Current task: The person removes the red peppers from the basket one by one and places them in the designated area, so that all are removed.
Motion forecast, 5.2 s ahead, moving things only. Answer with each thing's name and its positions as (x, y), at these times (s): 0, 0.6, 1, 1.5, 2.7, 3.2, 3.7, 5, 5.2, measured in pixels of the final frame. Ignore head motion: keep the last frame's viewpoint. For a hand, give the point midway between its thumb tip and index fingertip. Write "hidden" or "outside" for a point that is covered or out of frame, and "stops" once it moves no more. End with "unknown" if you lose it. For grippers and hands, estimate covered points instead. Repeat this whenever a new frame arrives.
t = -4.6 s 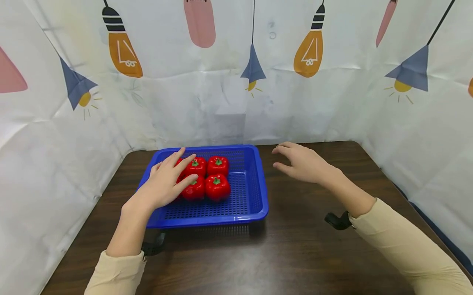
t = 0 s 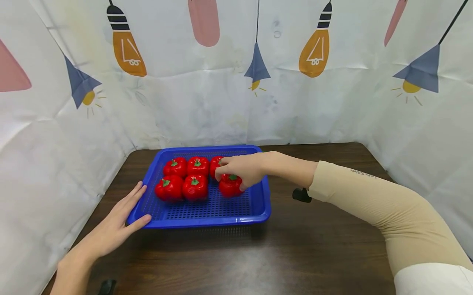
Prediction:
red bell pepper: (231, 184) (247, 180) (260, 172) (278, 160) (283, 169) (280, 172) stops
right hand: (223, 187) (239, 183) (253, 173) (272, 161) (277, 169) (273, 171) (272, 171) (245, 157) (238, 161)

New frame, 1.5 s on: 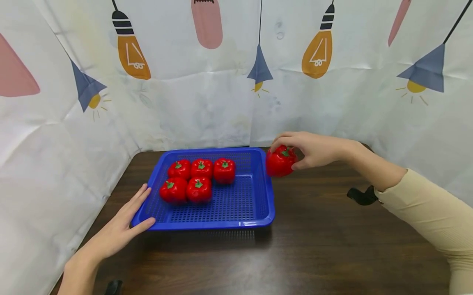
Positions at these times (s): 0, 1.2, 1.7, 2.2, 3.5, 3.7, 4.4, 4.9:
red bell pepper: (281, 161) (286, 171) (284, 174) stops
right hand: (275, 162) (280, 171) (276, 172) (275, 172) (249, 158) (242, 163) (220, 169) (216, 169)

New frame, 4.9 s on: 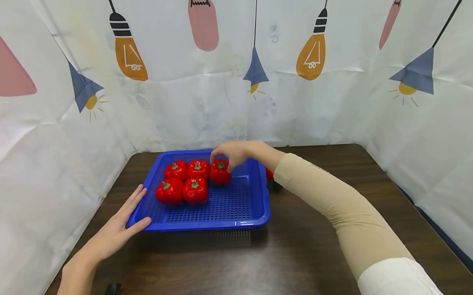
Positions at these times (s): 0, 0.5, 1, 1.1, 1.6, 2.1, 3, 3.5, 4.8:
red bell pepper: (220, 173) (220, 173) (225, 174) (224, 174) (221, 175) (222, 175) (232, 164) (250, 158) (301, 154)
right hand: (212, 169) (211, 172) (213, 174) (213, 174) (210, 175) (212, 174) (222, 166) (242, 159) (296, 155)

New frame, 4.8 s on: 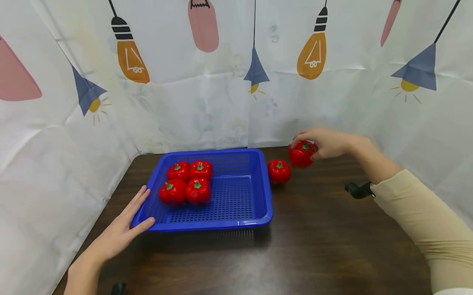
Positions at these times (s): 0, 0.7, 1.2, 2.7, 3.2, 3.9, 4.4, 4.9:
red bell pepper: (302, 154) (300, 165) stops
right hand: (297, 154) (297, 166) (295, 168) (292, 166) (278, 155) (239, 167) (212, 179) (193, 188)

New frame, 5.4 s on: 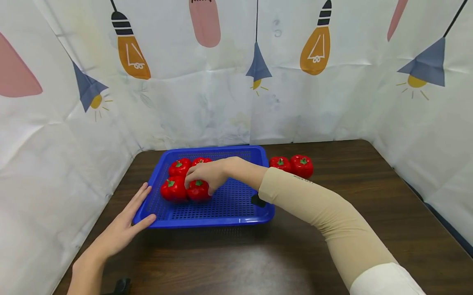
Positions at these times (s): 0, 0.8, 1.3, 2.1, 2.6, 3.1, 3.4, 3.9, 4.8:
red bell pepper: (198, 190) (200, 192) (204, 192) (218, 184) (236, 172) (260, 159) (275, 155) (299, 151) (331, 155)
right hand: (189, 194) (191, 195) (196, 195) (210, 184) (228, 174) (255, 162) (271, 158) (295, 154) (327, 159)

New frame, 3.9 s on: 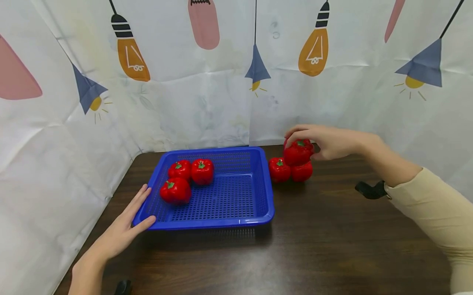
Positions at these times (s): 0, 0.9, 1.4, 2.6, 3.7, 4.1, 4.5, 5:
red bell pepper: (298, 152) (330, 156) (330, 165) (323, 169) stops
right hand: (294, 154) (326, 160) (324, 167) (318, 168) (290, 144) (268, 145) (241, 150) (214, 159)

